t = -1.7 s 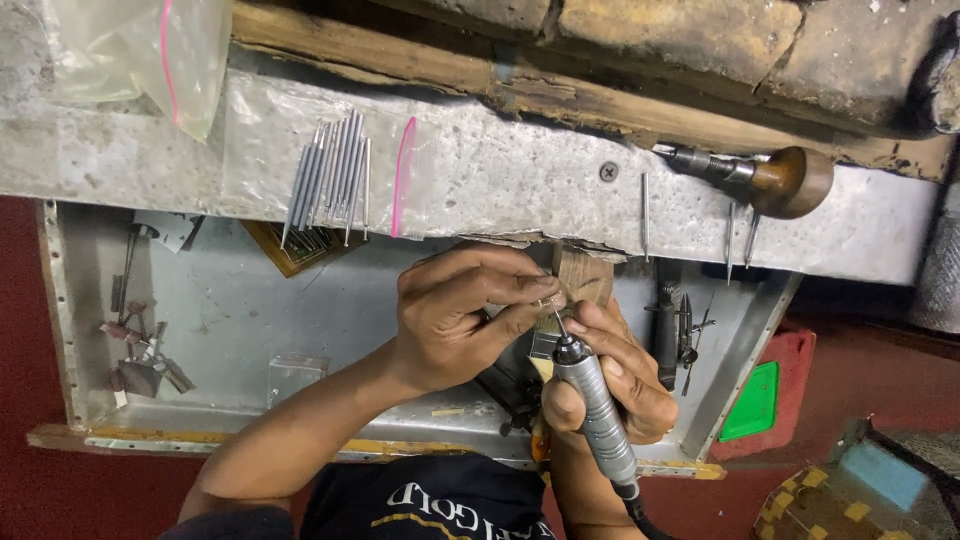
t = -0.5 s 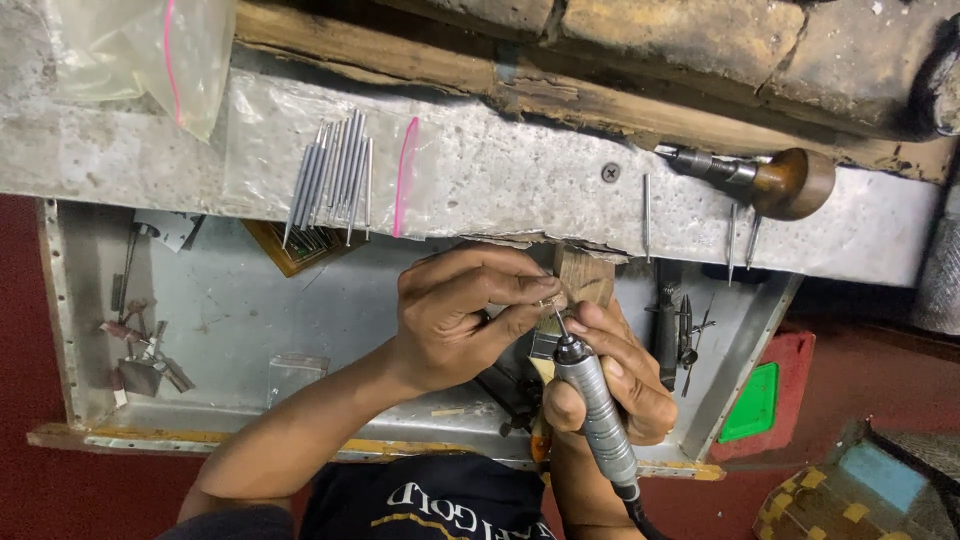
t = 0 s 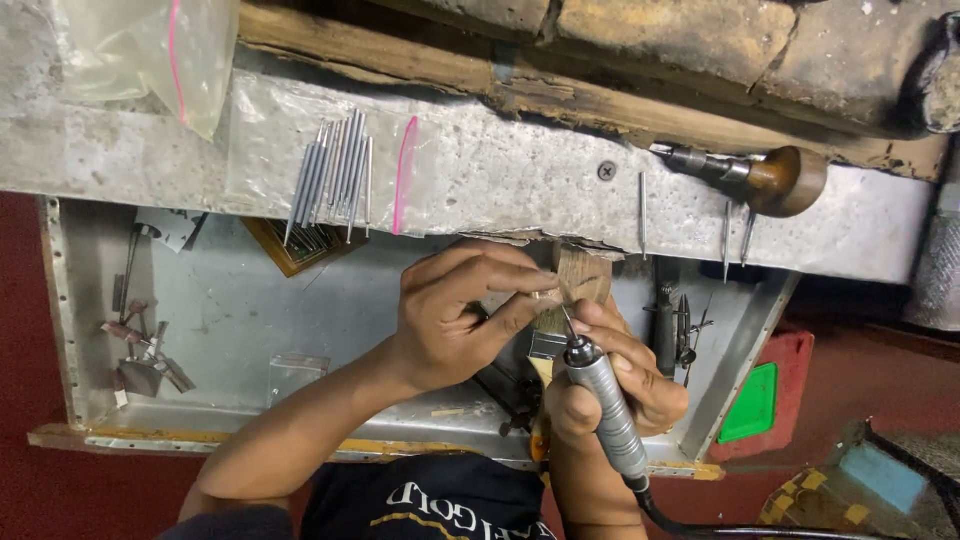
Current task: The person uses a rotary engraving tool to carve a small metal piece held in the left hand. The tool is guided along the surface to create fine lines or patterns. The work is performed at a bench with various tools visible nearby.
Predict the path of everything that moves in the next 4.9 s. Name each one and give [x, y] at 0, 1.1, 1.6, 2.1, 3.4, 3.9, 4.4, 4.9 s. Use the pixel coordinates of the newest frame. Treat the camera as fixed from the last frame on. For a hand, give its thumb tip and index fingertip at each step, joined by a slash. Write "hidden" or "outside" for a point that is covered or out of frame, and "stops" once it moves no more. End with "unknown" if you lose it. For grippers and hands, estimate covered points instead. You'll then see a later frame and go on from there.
right hand: [571, 414]/[607, 368] [556, 406]/[592, 369] [552, 403]/[591, 370] [542, 399]/[593, 373] [554, 397]/[611, 371] stops

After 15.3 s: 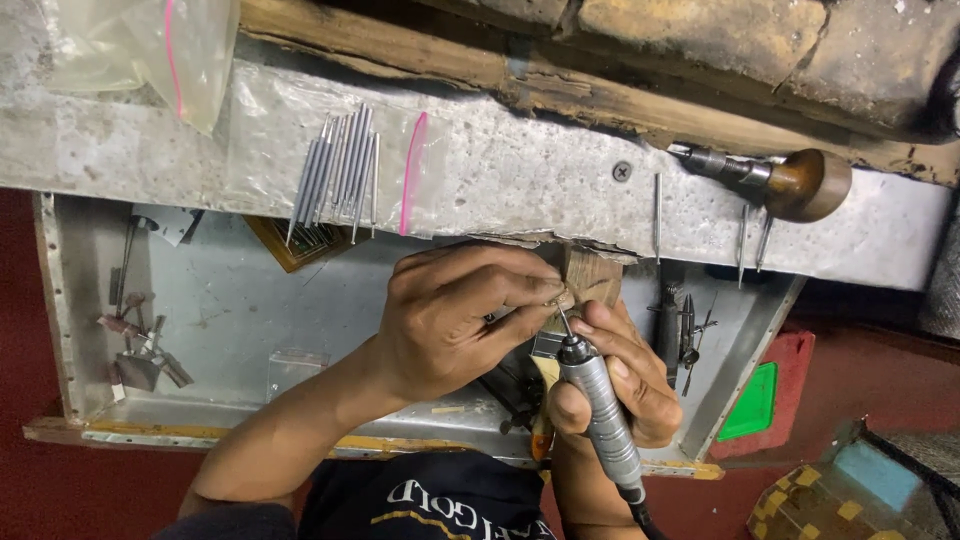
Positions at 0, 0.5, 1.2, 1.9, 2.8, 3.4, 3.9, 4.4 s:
silver rotary engraving handpiece: [603, 413] [605, 411] [604, 413] [630, 411] [608, 412] stops
right hand: [568, 404]/[614, 370] [567, 405]/[611, 367] [569, 401]/[611, 367] [619, 414]/[645, 375] [578, 409]/[625, 372] stops

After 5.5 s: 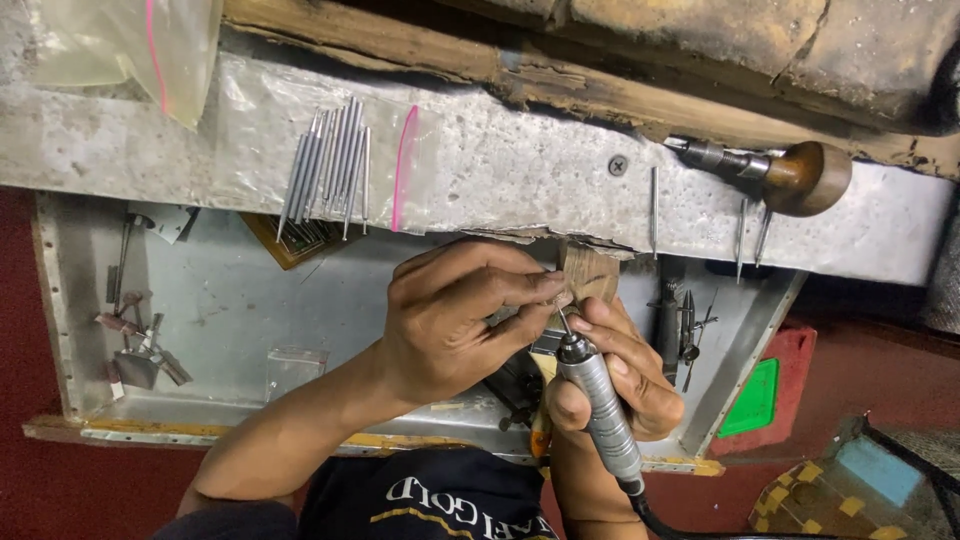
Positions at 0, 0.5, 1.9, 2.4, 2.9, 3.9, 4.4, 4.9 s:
right hand: [568, 406]/[615, 368] [587, 409]/[626, 375] [562, 399]/[619, 371] stops

